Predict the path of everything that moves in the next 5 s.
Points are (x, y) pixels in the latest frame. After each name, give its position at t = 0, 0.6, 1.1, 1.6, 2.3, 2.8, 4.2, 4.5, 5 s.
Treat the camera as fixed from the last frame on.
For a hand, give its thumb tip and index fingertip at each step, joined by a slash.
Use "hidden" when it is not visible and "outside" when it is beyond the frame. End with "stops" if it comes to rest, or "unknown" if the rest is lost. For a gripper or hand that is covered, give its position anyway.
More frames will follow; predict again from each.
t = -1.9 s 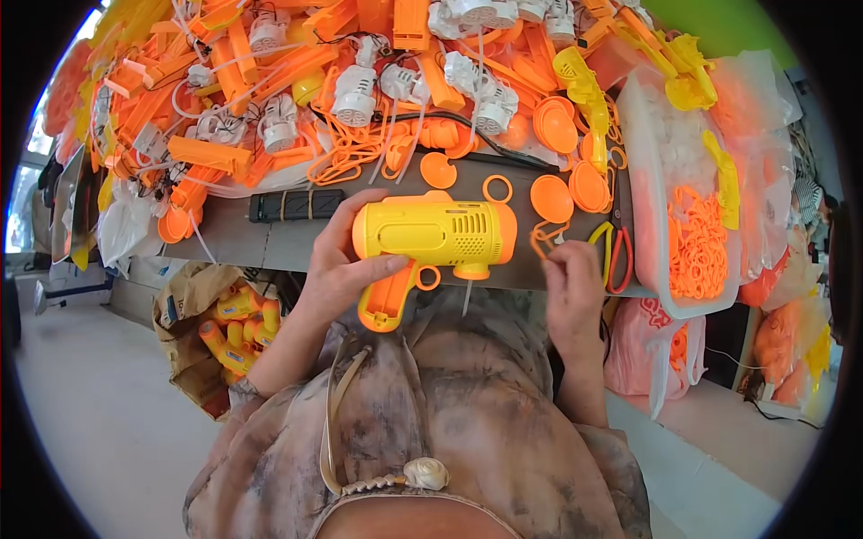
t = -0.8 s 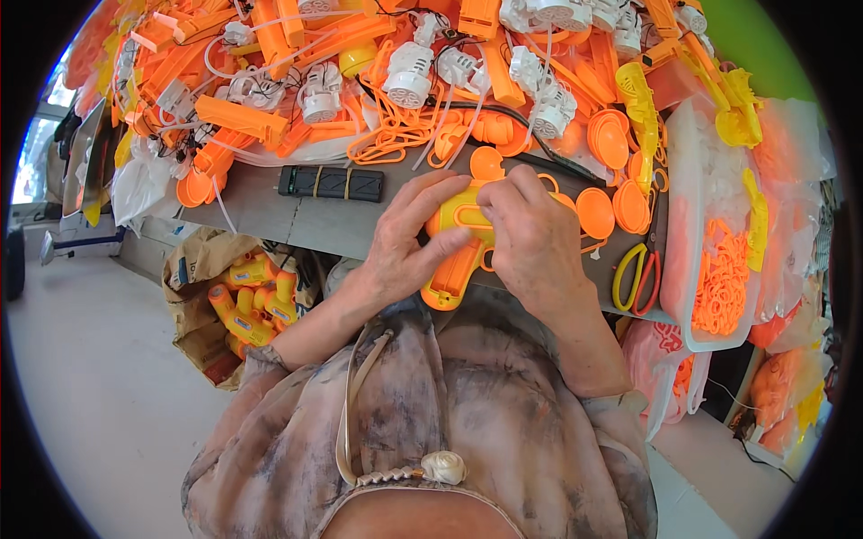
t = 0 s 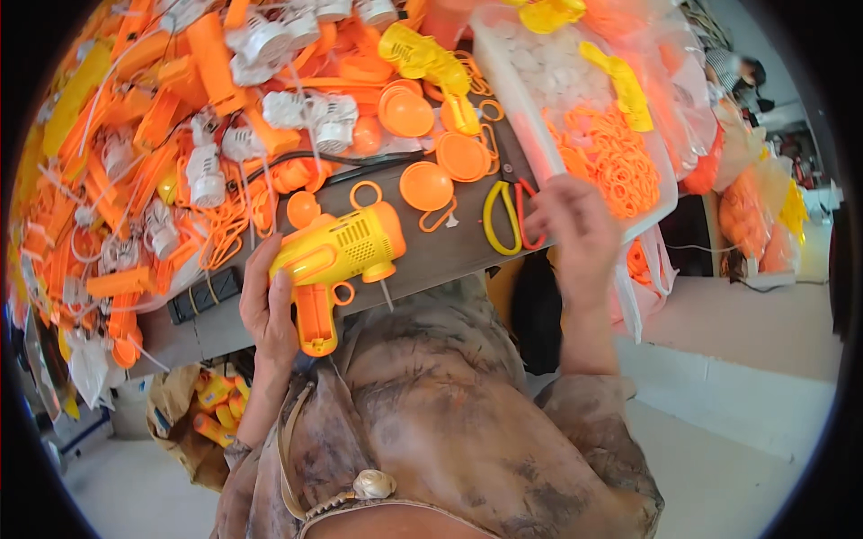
yellow gun shell half: (426, 61) (426, 61) (426, 61) (428, 63) (435, 48) (505, 10) (335, 32) (363, 15) (559, 86)
right hand: (546, 198)/(544, 184) (566, 80)/(565, 75) (491, 90)/(490, 76) (454, 131)/(473, 119) (463, 100)/(476, 83) (543, 84)/(554, 77) (371, 77)/(387, 79) (407, 70)/(420, 67) (585, 126)/(595, 130)

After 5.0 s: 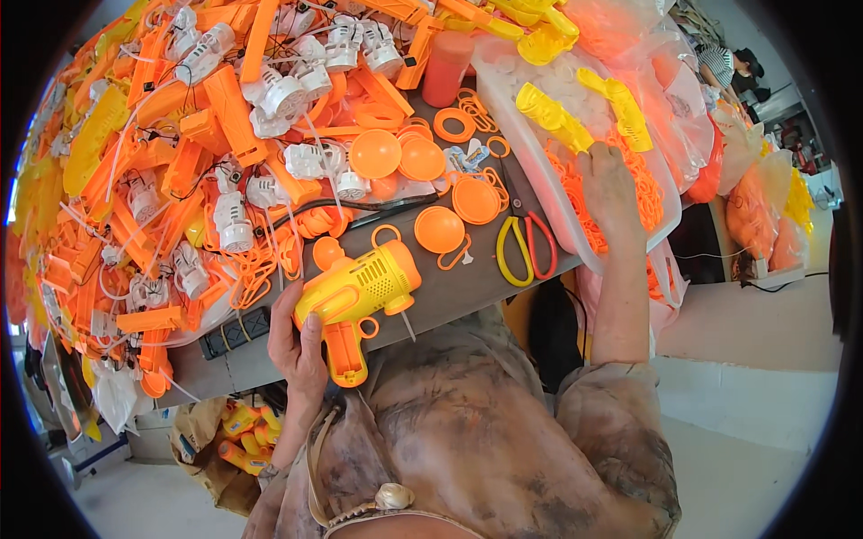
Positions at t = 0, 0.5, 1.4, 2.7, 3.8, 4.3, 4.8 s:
blue oval logo sticker: hidden hidden (464, 156) (303, 278) (338, 316) (373, 257) (400, 215)
left hand: (307, 315)/(296, 285) (311, 313)/(297, 288) (310, 315)/(298, 288) (333, 291)/(330, 281) (359, 313)/(353, 316) (300, 307)/(293, 303) (270, 325)/(267, 325)
right hand: (581, 154)/(592, 156) (477, 160)/(482, 149) (475, 140)/(471, 131) (316, 274)/(308, 230) (373, 318)/(387, 305) (419, 214)/(427, 207) (476, 148)/(477, 140)

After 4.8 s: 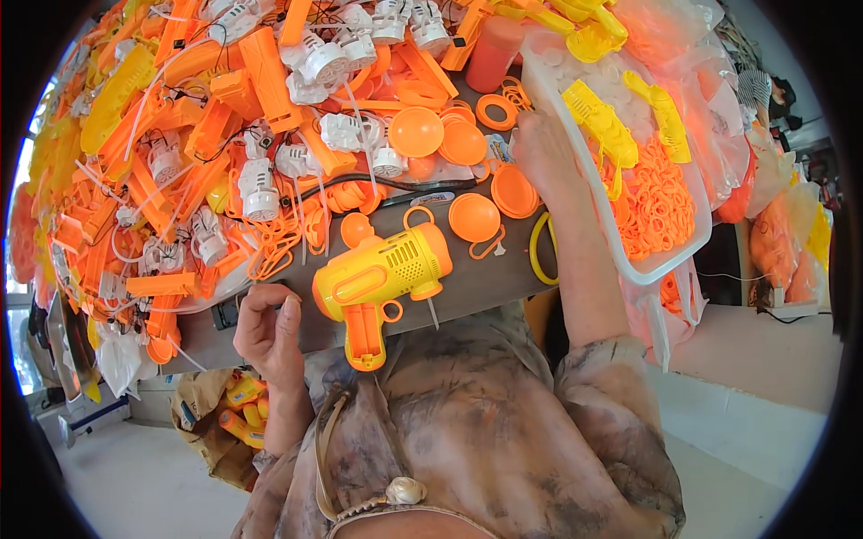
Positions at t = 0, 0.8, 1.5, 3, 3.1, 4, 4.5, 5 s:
blue oval logo sticker: hidden hidden hidden (421, 226) (410, 249) (388, 259) (421, 237) (391, 269)
left hand: (291, 300)/(287, 299) (296, 302)/(289, 301) (292, 300)/(288, 301) (374, 223)/(377, 204) (377, 227)/(380, 214) (338, 275)/(339, 270) (349, 318)/(344, 292) (354, 320)/(350, 295)
right hand: (518, 139)/(520, 131) (507, 139)/(525, 132) (513, 137)/(527, 134) (435, 209)/(420, 213) (420, 229)/(409, 234) (416, 263)/(416, 241) (439, 244)/(435, 218) (413, 268)/(401, 245)

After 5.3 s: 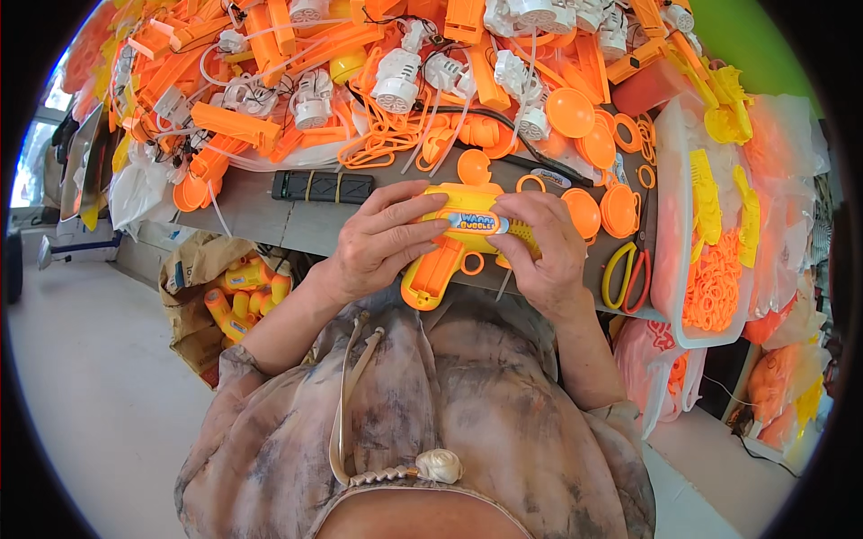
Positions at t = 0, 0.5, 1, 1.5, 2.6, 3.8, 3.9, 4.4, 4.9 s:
yellow and orange toy bubble gun: (468, 220) (466, 220) (465, 221) (464, 221) (468, 226) (465, 204) stops
left hand: (430, 250)/(444, 222) (430, 250)/(444, 221) (432, 246)/(458, 223) (428, 246)/(453, 224) (372, 204)/(376, 176) (438, 240)/(456, 202) (437, 240)/(454, 201) unknown
right hand: (496, 235)/(504, 201) (487, 234)/(494, 197) (487, 242)/(497, 206) (489, 264)/(491, 219) (384, 261)/(364, 213) (635, 159)/(635, 153) (636, 161)/(636, 153) (633, 158)/(637, 159) (650, 158)/(646, 155)

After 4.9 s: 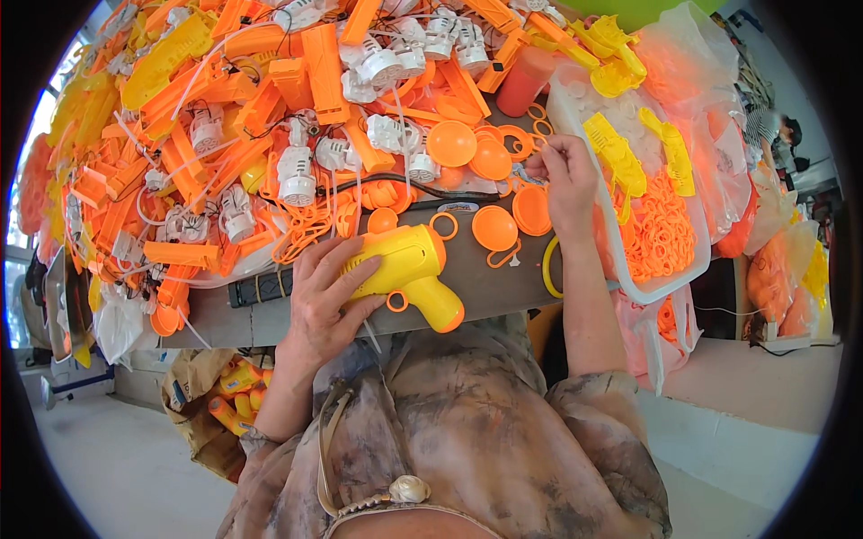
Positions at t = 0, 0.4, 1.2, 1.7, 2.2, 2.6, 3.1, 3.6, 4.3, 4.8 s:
orange oval trim ring: (530, 172) (436, 328) (413, 321) (399, 258) (391, 260) (402, 256) (398, 258) (396, 258) hidden hidden
blue oval logo sticker: hidden hidden hidden hidden hidden (525, 170) (522, 173) (534, 152) (428, 246) (412, 249)
left hand: (375, 298)/(373, 258) (395, 326)/(400, 315) (384, 337)/(386, 318) (378, 296)/(372, 251) (373, 301)/(378, 264) (375, 296)/(371, 255) (372, 299)/(367, 263) (373, 297)/(364, 254) (400, 238)/(393, 244) (390, 236)/(380, 246)
right hand: (546, 148)/(542, 146) (475, 337)/(469, 326) (430, 332)/(413, 309) (418, 269)/(404, 245) (412, 275)/(402, 245) (535, 172)/(537, 167) (531, 177)/(534, 168) (534, 142)/(527, 141) (435, 228)/(420, 185) (437, 247)/(430, 220)

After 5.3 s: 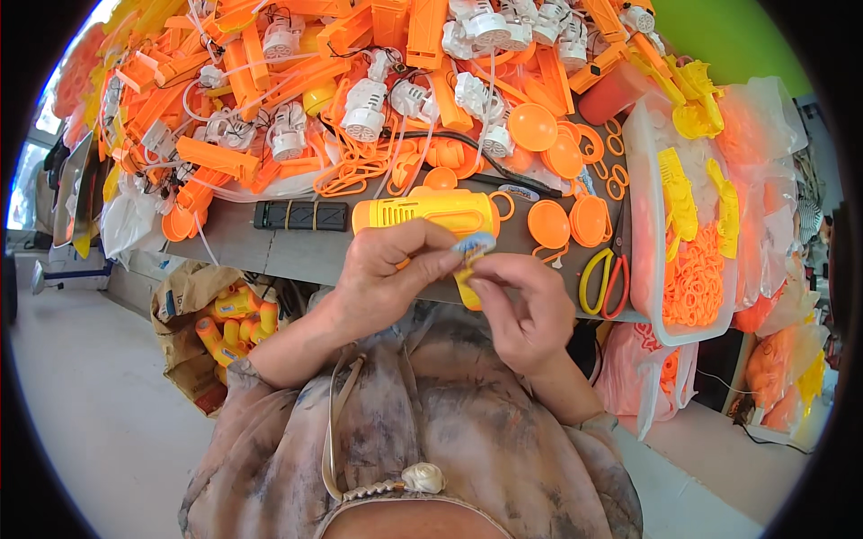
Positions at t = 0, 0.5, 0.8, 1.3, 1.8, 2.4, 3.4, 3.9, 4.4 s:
blue oval logo sticker: (473, 247) (466, 296) (517, 207) (463, 224) (456, 224) stops
left hand: (451, 256)/(459, 247) (451, 295)/(460, 285) (422, 253)/(435, 225) (415, 257)/(433, 227) unknown
right hand: (481, 281)/(496, 265) (483, 313)/(482, 306) (528, 227)/(536, 207) (486, 233)/(492, 198) (476, 232)/(483, 193) (472, 235)/(479, 197) (481, 224)/(476, 212) (477, 224)/(472, 208) (477, 223)/(477, 192)

